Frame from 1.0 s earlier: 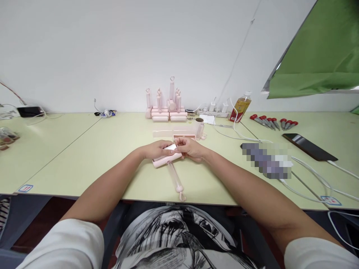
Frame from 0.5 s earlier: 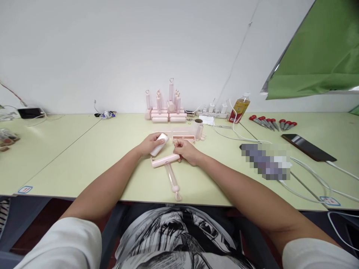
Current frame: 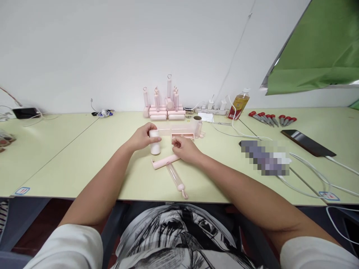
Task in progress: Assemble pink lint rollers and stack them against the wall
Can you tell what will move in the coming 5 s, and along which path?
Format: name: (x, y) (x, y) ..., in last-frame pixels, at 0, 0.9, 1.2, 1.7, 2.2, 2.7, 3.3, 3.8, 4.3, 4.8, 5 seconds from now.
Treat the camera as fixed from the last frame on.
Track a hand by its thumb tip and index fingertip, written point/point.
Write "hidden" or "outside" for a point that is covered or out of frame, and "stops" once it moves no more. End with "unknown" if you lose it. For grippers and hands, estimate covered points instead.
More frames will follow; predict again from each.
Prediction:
white adhesive paper roll: (155, 142) (162, 141) (160, 144) (157, 138) (178, 131) (178, 130) (159, 122) (139, 126) (143, 125) stops
round pink end cap: (154, 132) hidden hidden hidden (159, 140) (157, 145) (155, 151) (155, 151) (155, 151) (167, 144) (166, 144)
left hand: (161, 140)/(156, 132) (163, 136)/(151, 133) (161, 138)/(150, 136) (157, 127)/(149, 133) (162, 133)/(159, 136) (160, 140)/(162, 140) (158, 131)/(152, 122) (142, 123)/(134, 118) (152, 133)/(151, 132) (167, 146)/(163, 150) (166, 143)/(162, 147)
right hand: (175, 149)/(172, 147) (170, 145)/(167, 141) (172, 146)/(167, 141) (172, 145)/(168, 137) (182, 130)/(185, 133) (181, 130)/(185, 129) (172, 137)/(176, 126) (164, 158)/(162, 152) (165, 160)/(161, 154) (165, 171)/(170, 162) (170, 169)/(170, 161)

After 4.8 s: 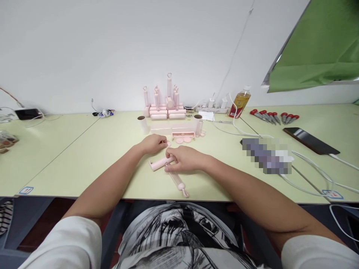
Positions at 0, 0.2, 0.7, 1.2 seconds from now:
pink lint roller handle frame: (168, 164) (168, 162) (166, 142) (167, 142)
left hand: (168, 145)/(163, 149) (167, 142)/(162, 146) (167, 139)/(170, 141) (167, 142)/(167, 141)
right hand: (166, 170)/(171, 161) (171, 167)/(171, 160) (172, 148)/(176, 144) (172, 145)/(169, 143)

